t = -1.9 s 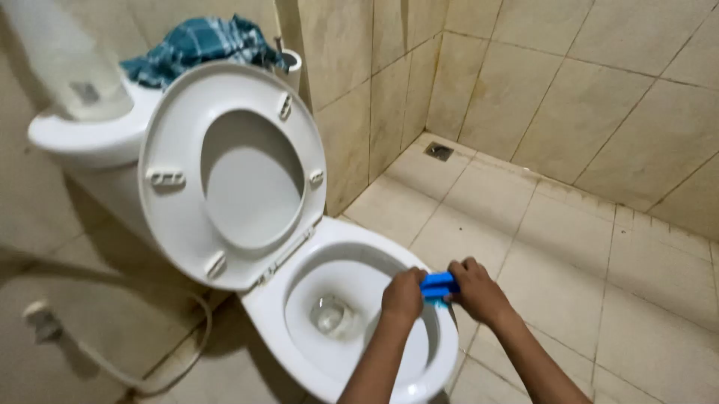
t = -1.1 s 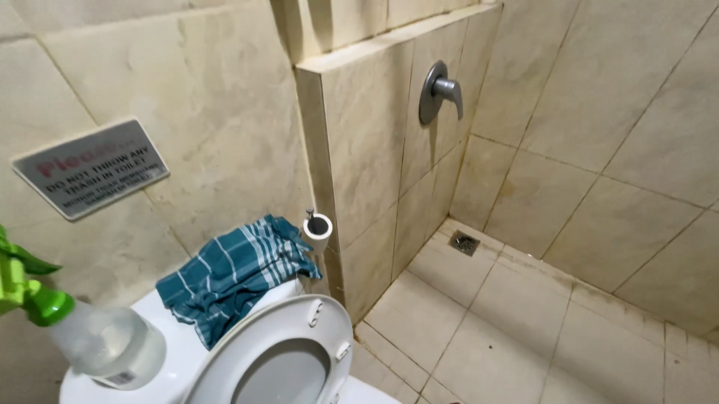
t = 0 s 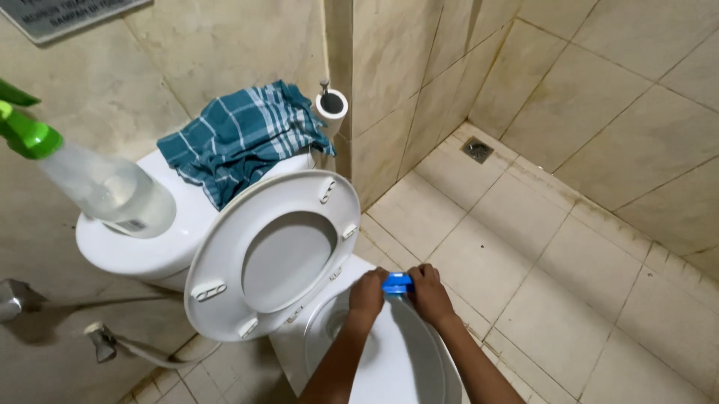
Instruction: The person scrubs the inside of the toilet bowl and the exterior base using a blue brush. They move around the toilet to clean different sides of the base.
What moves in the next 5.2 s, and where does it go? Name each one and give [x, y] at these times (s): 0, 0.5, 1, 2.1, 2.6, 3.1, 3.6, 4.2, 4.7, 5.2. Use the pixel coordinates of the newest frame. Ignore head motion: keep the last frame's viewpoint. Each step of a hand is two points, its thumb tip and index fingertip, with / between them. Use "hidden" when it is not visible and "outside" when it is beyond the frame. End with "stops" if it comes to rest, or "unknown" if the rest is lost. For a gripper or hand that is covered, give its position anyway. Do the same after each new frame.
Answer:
blue scrub brush: [397, 284] [378, 276] [369, 267] [379, 263] [386, 269] [390, 271] [394, 275] [389, 329] [387, 371] [388, 364]
left hand: [377, 287]/[384, 279] [360, 285]/[368, 270] [354, 277]/[359, 262] [365, 276]/[369, 257] [373, 279]/[377, 260] [375, 283]/[381, 261] [379, 285]/[384, 264] [376, 342]/[380, 320] [372, 377]/[380, 367] [376, 371]/[381, 361]
right hand: [408, 291]/[409, 274] [390, 279]/[388, 265] [382, 273]/[378, 256] [385, 275]/[389, 252] [393, 278]/[397, 258] [398, 281]/[401, 260] [402, 286]/[407, 265] [402, 342]/[403, 322] [405, 370]/[397, 353] [407, 367]/[395, 351]

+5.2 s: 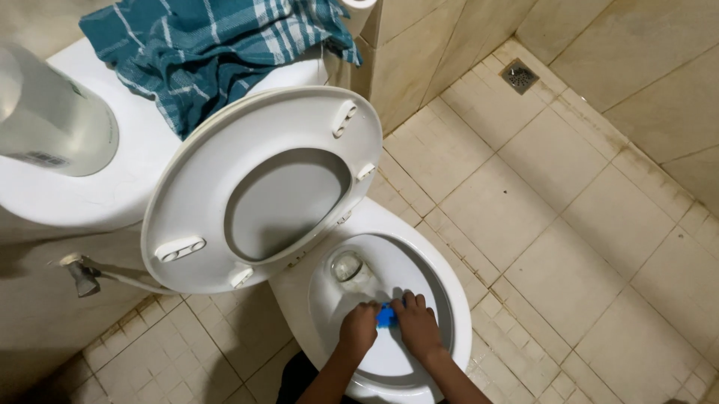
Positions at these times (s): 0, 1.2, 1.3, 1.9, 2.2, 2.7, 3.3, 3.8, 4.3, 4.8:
left hand: [373, 321]/[378, 312] [366, 326]/[369, 315] [366, 324]/[368, 313] [370, 333]/[371, 322] [369, 333]/[369, 326] [369, 332]/[369, 322] [369, 314]/[371, 306] [371, 318]/[373, 318] stops
right hand: [406, 322]/[395, 306] [395, 327]/[386, 311] [396, 325]/[386, 309] [399, 330]/[387, 315] [399, 334]/[387, 317] [398, 335]/[384, 316] [392, 324]/[385, 303] [390, 338]/[388, 317] stops

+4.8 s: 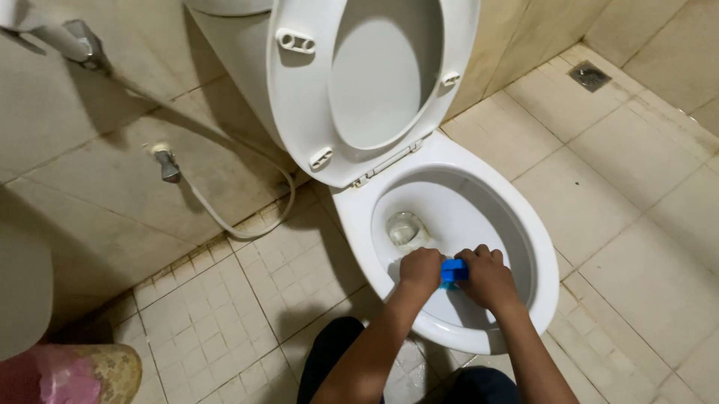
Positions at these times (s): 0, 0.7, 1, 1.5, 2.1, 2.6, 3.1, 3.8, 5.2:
left hand: [436, 267]/[438, 266] [438, 275]/[444, 258] [437, 273]/[442, 260] [436, 270]/[441, 257] [436, 271]/[437, 261] [434, 272]/[436, 261] [433, 286]/[438, 269] stops

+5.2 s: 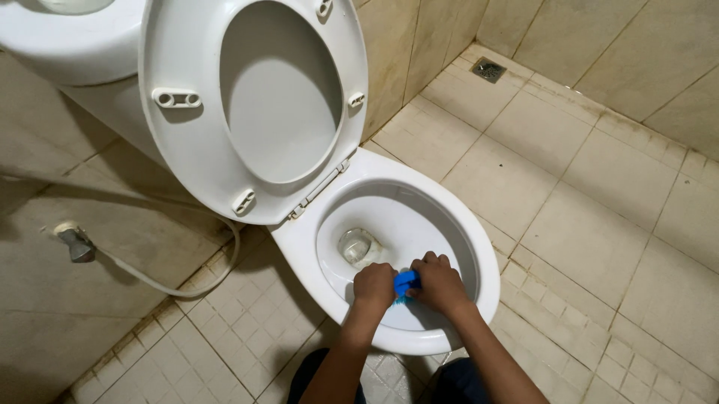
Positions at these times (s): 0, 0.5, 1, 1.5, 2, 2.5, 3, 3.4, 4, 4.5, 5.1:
blue scrub brush: [406, 283] [407, 289] [407, 295] [404, 292] [403, 280] [405, 279] [398, 281] [398, 287] [394, 285] [387, 281] [390, 275]
left hand: [393, 293]/[393, 281] [388, 296]/[390, 290] [387, 286]/[388, 284] [386, 299]/[385, 286] [386, 285]/[386, 271] [389, 286]/[387, 274] [379, 275]/[381, 272] [378, 295]/[378, 280] [377, 285]/[376, 276] stops
right hand: [410, 295]/[413, 274] [410, 302]/[414, 281] [407, 310]/[413, 288] [407, 308]/[412, 286] [411, 290]/[413, 270] [410, 291]/[413, 271] [404, 290]/[406, 271] [401, 298]/[405, 278] [395, 297]/[403, 277] [390, 294]/[398, 273] [395, 289]/[402, 270]

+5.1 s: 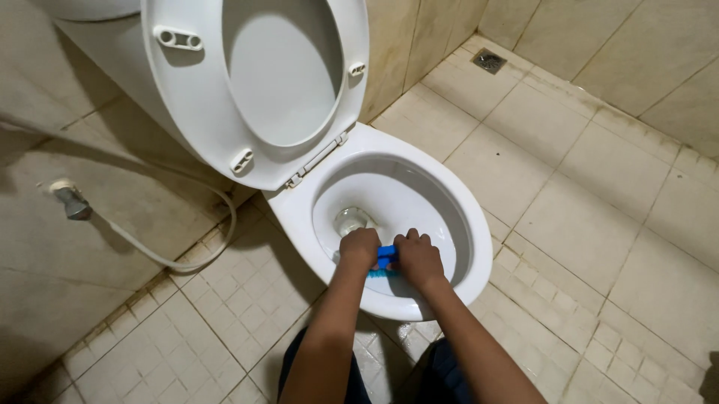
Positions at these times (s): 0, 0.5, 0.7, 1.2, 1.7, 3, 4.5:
blue scrub brush: [385, 258] [389, 265] [389, 266] [386, 258] [389, 261] [399, 267] [390, 264]
left hand: [369, 269]/[370, 257] [369, 267]/[371, 255] [370, 267]/[371, 257] [370, 269]/[369, 256] [373, 271]/[373, 258] [386, 278]/[381, 263] [377, 277]/[372, 260]
right hand: [390, 270]/[397, 253] [396, 277]/[397, 255] [395, 275]/[395, 255] [394, 266]/[394, 247] [395, 272]/[396, 252] [406, 277]/[409, 257] [397, 273]/[400, 252]

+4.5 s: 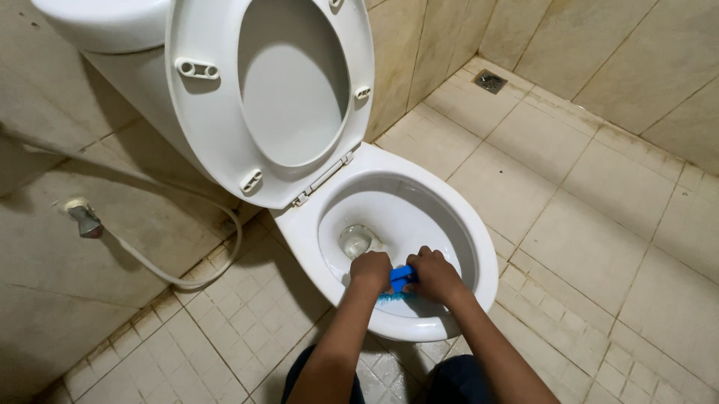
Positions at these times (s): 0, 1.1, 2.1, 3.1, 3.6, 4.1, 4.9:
blue scrub brush: [400, 279] [396, 278] [394, 282] [397, 275] [402, 291] [404, 292] [422, 264]
left hand: [387, 292]/[382, 276] [384, 293]/[380, 278] [381, 295]/[376, 279] [385, 286]/[385, 273] [387, 299]/[383, 281] [385, 298]/[387, 286] [411, 274]/[409, 261]
right hand: [408, 289]/[410, 268] [404, 289]/[406, 269] [402, 293]/[405, 270] [404, 288]/[410, 268] [408, 301]/[412, 279] [412, 306]/[416, 286] [429, 277]/[430, 256]

